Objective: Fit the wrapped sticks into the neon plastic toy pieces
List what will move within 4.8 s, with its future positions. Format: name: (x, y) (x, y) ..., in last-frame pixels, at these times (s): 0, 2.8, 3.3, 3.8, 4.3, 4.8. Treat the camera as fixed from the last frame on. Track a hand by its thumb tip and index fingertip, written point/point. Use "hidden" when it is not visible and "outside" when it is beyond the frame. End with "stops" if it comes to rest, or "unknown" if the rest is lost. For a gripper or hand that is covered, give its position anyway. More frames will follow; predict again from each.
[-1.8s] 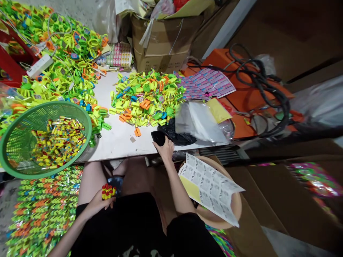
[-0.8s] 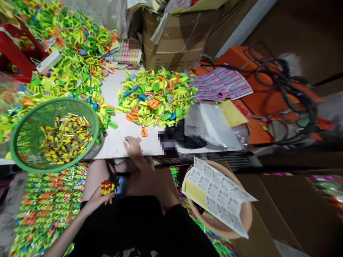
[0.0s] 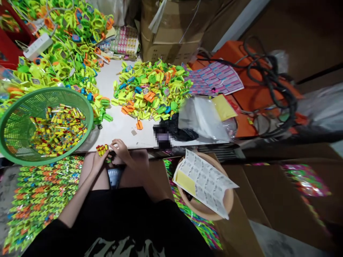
bunch of yellow and red wrapped sticks: (102, 149) (89, 171) (98, 159) (101, 171) (95, 170) (94, 169)
green plastic toy piece: hidden hidden hidden (168, 163) (168, 150) (169, 150)
left hand: (109, 151)/(107, 150) (94, 169)/(90, 167) (104, 160)/(100, 156) (105, 174)/(105, 168) (101, 173)/(98, 169) (101, 171)/(98, 167)

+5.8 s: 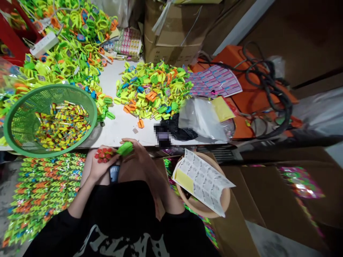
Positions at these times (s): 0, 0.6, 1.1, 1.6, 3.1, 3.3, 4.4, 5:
bunch of yellow and red wrapped sticks: (104, 154) (98, 151) (101, 151) (103, 151) (107, 157) (110, 158) (106, 171) (105, 173)
green plastic toy piece: (125, 149) (122, 151) (120, 153) (121, 157) (120, 157) (123, 160) (126, 164) (126, 166)
left hand: (117, 155)/(114, 153) (113, 149)/(111, 147) unknown
right hand: (132, 142)/(121, 141) (127, 153)/(122, 145) (127, 155)/(123, 148) (126, 158)/(122, 152) (160, 139)/(162, 134) (146, 147)/(143, 141) (128, 169)/(124, 161) (128, 171)/(125, 164)

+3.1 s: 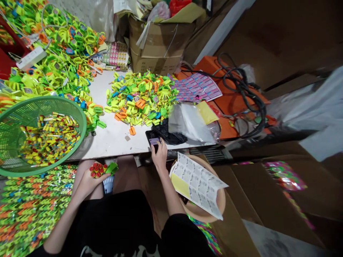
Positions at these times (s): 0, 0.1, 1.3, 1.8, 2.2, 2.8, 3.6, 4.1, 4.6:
bunch of yellow and red wrapped sticks: (98, 170) (102, 171) (95, 186) (94, 189) (93, 192) (80, 196) (77, 213) (82, 224) (86, 235)
green plastic toy piece: (111, 168) (114, 172) (116, 177) (116, 179) (116, 178) (114, 182) (115, 191) (117, 195) (113, 197)
left hand: (110, 173)/(105, 172) (113, 176)/(107, 174) (107, 184)/(104, 180) (106, 190)/(105, 183) (108, 189)/(103, 183) (104, 187)/(95, 184) (106, 198)/(98, 195) unknown
right hand: (152, 146)/(154, 141) (138, 156)/(135, 150) (119, 183)/(114, 174) (118, 185)/(116, 177) (118, 184)/(116, 176) (118, 182)/(115, 175) (120, 194)/(114, 183) (119, 200)/(114, 188) (115, 201)/(109, 190)

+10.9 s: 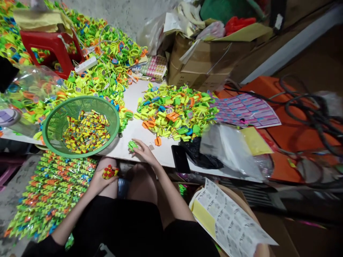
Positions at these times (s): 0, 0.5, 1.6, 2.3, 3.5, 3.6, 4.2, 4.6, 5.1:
bunch of yellow and red wrapped sticks: (110, 172) (112, 170) (118, 172) (120, 175) (103, 179) (102, 178) (106, 179) (104, 176) (113, 168)
green plastic toy piece: (132, 146) (132, 162) (132, 163) (132, 172) hidden hidden hidden hidden hidden
green plastic toy piece: hidden hidden hidden hidden hidden hidden hidden (127, 130) (135, 162)
left hand: (118, 176)/(116, 173) (122, 172)/(118, 169) (118, 173)/(120, 169) (119, 175)/(122, 172) (106, 180)/(106, 179) (106, 180)/(106, 179) (110, 181)/(112, 180) (110, 179)/(110, 175) (121, 171)/(119, 167)
right hand: (133, 148)/(132, 141) (133, 166)/(127, 160) (128, 172)/(125, 164) (129, 173)/(126, 169) (129, 114)/(132, 113) (129, 115)/(131, 113) (125, 118)/(128, 117) (125, 132)/(129, 135) (132, 163)/(130, 161)

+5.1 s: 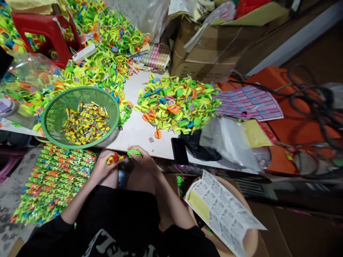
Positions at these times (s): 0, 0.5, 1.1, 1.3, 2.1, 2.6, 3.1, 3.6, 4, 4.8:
bunch of yellow and red wrapped sticks: (113, 158) (111, 160) (114, 161) (113, 158) (116, 159) (109, 169) (108, 174) (106, 180) (108, 177) (109, 175)
green plastic toy piece: (134, 153) (133, 155) (132, 154) (134, 153) (134, 155) (160, 141) hidden hidden hidden hidden
small shiny picture card: hidden hidden hidden hidden hidden hidden hidden (122, 149) (139, 139) (141, 141)
left hand: (120, 161)/(119, 158) (119, 161)/(118, 158) (119, 161)/(120, 161) (118, 160)/(119, 158) (121, 159)/(122, 159) (114, 172)/(111, 175) unknown
right hand: (131, 154)/(129, 152) (130, 154)/(126, 153) (128, 159)/(124, 154) (129, 158)/(126, 154) (128, 161)/(127, 155) (156, 143)/(157, 139) (118, 136)/(118, 130) (126, 151)/(121, 149) (142, 146)/(138, 143) (144, 149)/(144, 149)

